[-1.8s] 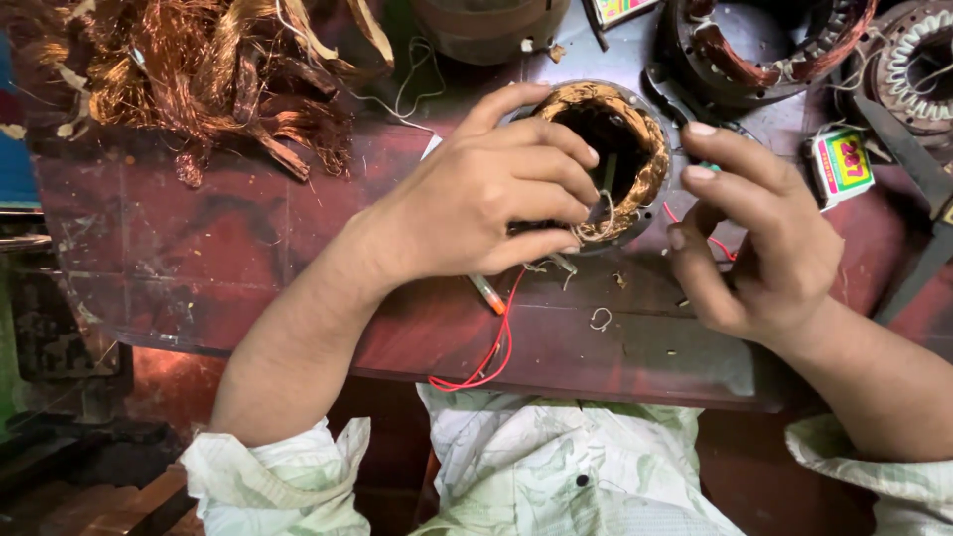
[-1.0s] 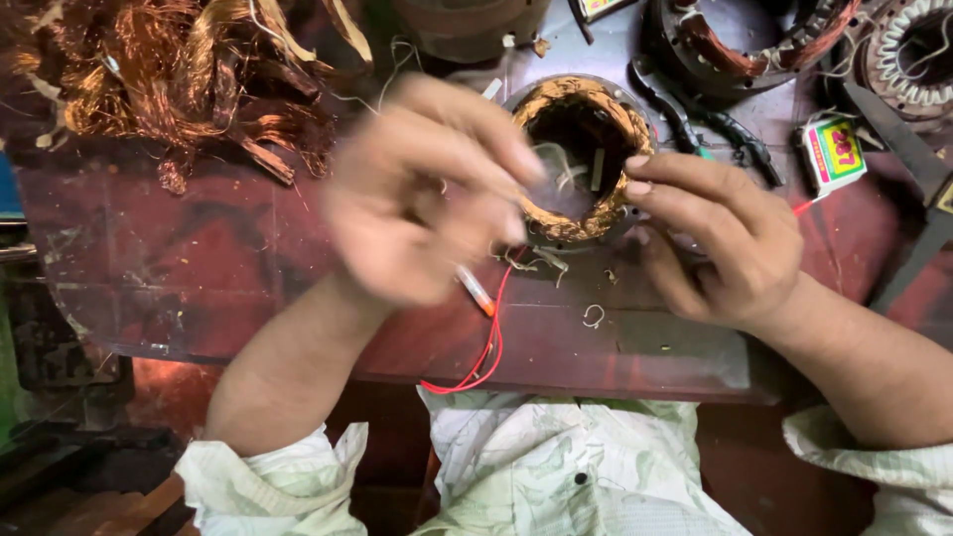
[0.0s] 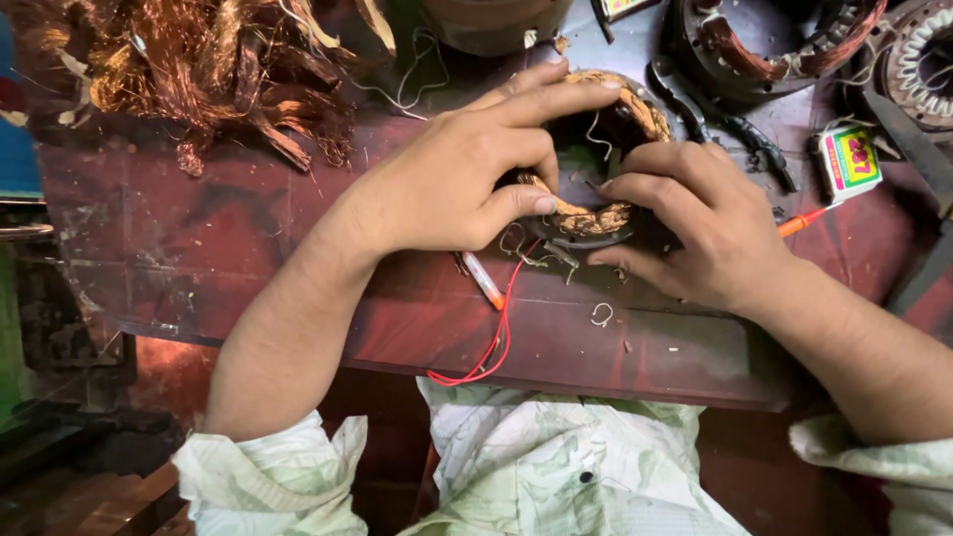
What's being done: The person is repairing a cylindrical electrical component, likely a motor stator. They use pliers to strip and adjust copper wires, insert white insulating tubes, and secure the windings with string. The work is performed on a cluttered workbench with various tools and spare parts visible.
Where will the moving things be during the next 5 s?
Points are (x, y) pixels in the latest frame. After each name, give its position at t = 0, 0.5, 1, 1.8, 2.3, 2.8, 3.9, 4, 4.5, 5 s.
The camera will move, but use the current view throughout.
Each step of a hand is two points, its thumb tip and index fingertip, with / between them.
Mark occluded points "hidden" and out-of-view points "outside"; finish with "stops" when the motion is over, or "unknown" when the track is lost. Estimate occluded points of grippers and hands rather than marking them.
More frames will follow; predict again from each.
left hand: (541, 207)/(537, 189) (554, 190)/(530, 187) (561, 188)/(549, 174) (544, 196)/(556, 151) (511, 213)/(539, 104) (496, 222)/(516, 169) (507, 227)/(523, 177) (511, 234)/(519, 173) (515, 236)/(529, 194) (516, 229)/(531, 194)

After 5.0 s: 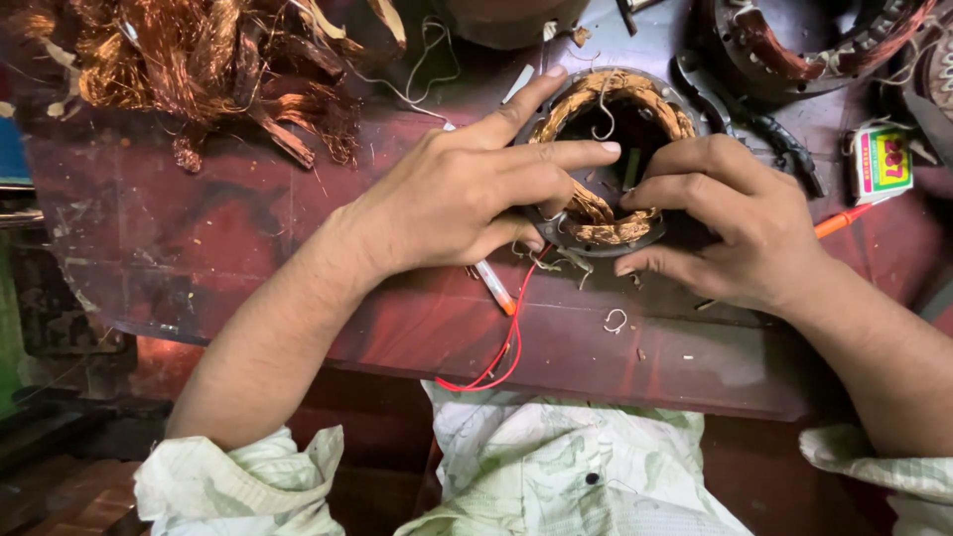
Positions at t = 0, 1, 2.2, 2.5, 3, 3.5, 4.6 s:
green-handled cutting pliers: (722, 124) (722, 124) (722, 124) (722, 124) (722, 124) (755, 154) (746, 175)
left hand: (530, 234)/(547, 201) (605, 199)/(602, 198) (561, 156)/(530, 133) (585, 176)/(638, 156) (551, 147)/(584, 100) (559, 169)/(602, 133) (560, 171)/(583, 154)
right hand: (620, 267)/(634, 196) (641, 247)/(652, 182) (634, 248)/(637, 183) (634, 248)/(636, 181) (769, 146)/(822, 135) (759, 183)/(801, 150) (726, 216)/(744, 139)

